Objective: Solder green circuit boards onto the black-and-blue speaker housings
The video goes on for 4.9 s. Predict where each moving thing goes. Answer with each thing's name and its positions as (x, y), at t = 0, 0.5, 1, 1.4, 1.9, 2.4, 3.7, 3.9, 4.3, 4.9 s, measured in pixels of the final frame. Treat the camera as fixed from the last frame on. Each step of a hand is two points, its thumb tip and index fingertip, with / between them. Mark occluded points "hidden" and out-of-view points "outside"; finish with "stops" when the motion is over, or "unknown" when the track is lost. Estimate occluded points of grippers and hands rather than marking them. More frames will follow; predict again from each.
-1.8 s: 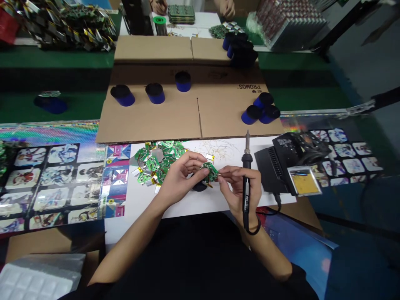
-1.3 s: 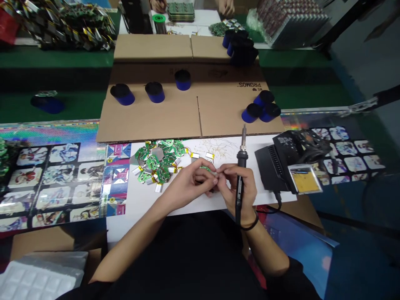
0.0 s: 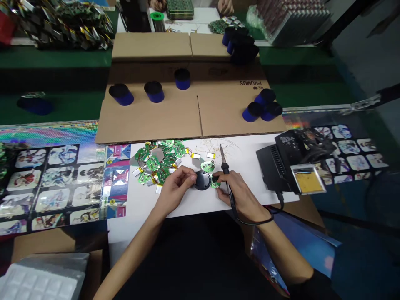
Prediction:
black soldering iron: (227, 179) (226, 183) (226, 179) (225, 175) (225, 175) (223, 176) (242, 193) (241, 193) (240, 193) (247, 187)
green circuit board with battery: (216, 181) (205, 183) (202, 179) stops
left hand: (199, 175)/(194, 179) (199, 179)/(195, 182) (198, 181)/(197, 184) (200, 181)/(197, 182) (200, 180)/(198, 180) (201, 181)/(198, 182) (197, 184)/(198, 187) stops
right hand: (220, 188)/(217, 183) (210, 193)/(213, 186) (207, 187)/(211, 183) (203, 181)/(215, 176) (202, 180)/(215, 178) (203, 182)/(213, 178) (230, 194)/(230, 189) (230, 193)/(229, 189) (228, 194)/(228, 190) (242, 190)/(241, 178)

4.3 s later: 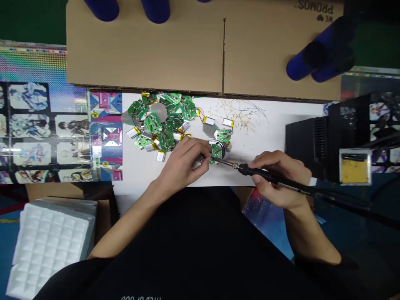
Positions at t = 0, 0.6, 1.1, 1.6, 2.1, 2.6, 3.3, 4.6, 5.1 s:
black soldering iron: (267, 175) (287, 171) (245, 163) (252, 183) (260, 204) (261, 203) (284, 187) (243, 137) (282, 148)
green circuit board with battery: (216, 152) (216, 153) (218, 154) (221, 154) (223, 154) (222, 153) (225, 154) outside hidden
black-and-blue speaker housing: (218, 149) (219, 150) (219, 151) (223, 151) (224, 151) (223, 150) (226, 151) outside hidden
green circuit board with battery: (223, 135) (223, 135) (223, 135) (223, 135) (223, 135) (223, 135) (223, 135) (231, 131) (244, 132)
black-and-blue speaker housing: (102, 7) (102, 7) (102, 7) (102, 7) (102, 7) (102, 7) (102, 7) (102, 7) (152, 73)
left hand: (208, 156)/(209, 160) (207, 156)/(208, 160) (209, 159)/(210, 159) (213, 159)/(213, 158) (212, 159)/(213, 158) (213, 158)/(212, 158) (212, 158)/(212, 158) outside (164, 79)/(140, 53)
right hand: (249, 173)/(251, 169) (279, 174)/(279, 156) (218, 166)/(222, 154) unknown

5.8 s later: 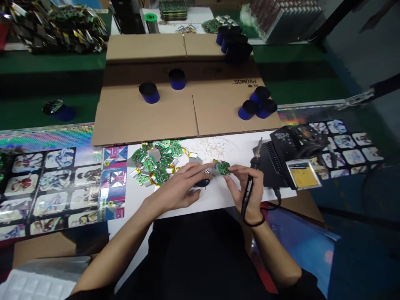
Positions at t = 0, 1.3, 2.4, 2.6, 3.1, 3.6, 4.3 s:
black soldering iron: (252, 177) (224, 187) (225, 177) (221, 178) (221, 187) (243, 182) (242, 192)
green circuit board with battery: (223, 168) (203, 179) stops
left hand: (200, 188)/(212, 180) (200, 178)/(198, 179) (201, 179)/(200, 181) (198, 180)/(197, 182) (198, 184)/(198, 186) stops
right hand: (226, 180)/(239, 173) (209, 190)/(206, 186) (204, 181)/(210, 174) (203, 183)/(207, 176) (206, 192)/(204, 191) (240, 183)/(238, 170) (228, 191)/(230, 188)

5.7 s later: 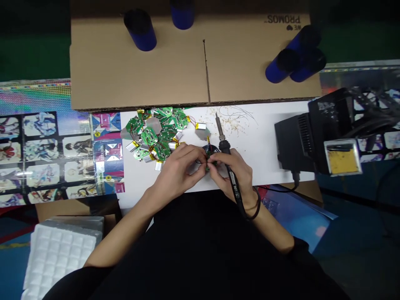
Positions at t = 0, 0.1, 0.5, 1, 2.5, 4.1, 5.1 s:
black soldering iron: (229, 163) (230, 163) (234, 169) (271, 200) (268, 208) (254, 154) (251, 155)
green circuit board with battery: (209, 161) (209, 161) (212, 158) (213, 160) (213, 160) hidden outside
black-and-blue speaker housing: (212, 152) (212, 152) (214, 153) (214, 155) (214, 154) hidden outside
green circuit board with battery: (202, 133) (202, 133) (202, 133) (202, 133) (202, 133) (202, 133) (215, 163)
right hand: (212, 164)/(210, 157) (212, 164)/(211, 157) (214, 169)/(214, 161) (256, 195)/(263, 180) (253, 198)/(253, 191) (243, 153)/(245, 140) (225, 157)/(234, 154)

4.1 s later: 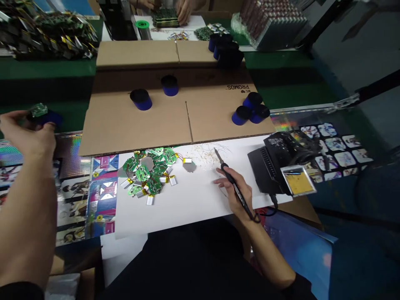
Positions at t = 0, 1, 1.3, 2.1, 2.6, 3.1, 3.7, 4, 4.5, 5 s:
black soldering iron: (232, 182) (226, 184) (249, 184) (226, 199) (214, 195) (209, 191) (213, 180) stops
green circuit board with battery: (189, 167) (199, 194) (214, 179) (207, 191) (195, 188) (188, 192) stops
black-and-blue speaker housing: (141, 99) (143, 96) (172, 143) (196, 191) (193, 184) (189, 185) stops
right hand: (223, 182)/(223, 170) (206, 188)/(213, 184) (221, 191)/(234, 184) (208, 203)/(209, 203) (199, 198)/(197, 199) (194, 199)/(193, 195) (192, 187)/(201, 181) (190, 188)/(202, 182) stops

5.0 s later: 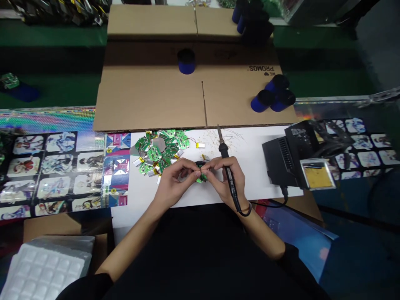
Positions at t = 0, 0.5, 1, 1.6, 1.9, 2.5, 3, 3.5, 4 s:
black soldering iron: (227, 166) (225, 167) (225, 168) (225, 168) (227, 167) (240, 175) (253, 185) (244, 186) (243, 186)
left hand: (202, 171)/(198, 173) (199, 172)/(199, 175) (202, 172)/(197, 173) (203, 176)/(197, 170) (200, 174)/(200, 173) (196, 176)/(196, 179) stops
right hand: (203, 171)/(216, 170) (203, 173)/(213, 172) (203, 175)/(213, 172) (204, 174)/(209, 173) (205, 173)/(213, 170) (226, 177)/(223, 174) (237, 181)/(239, 177) (229, 184)/(230, 183) (228, 184)/(229, 182)

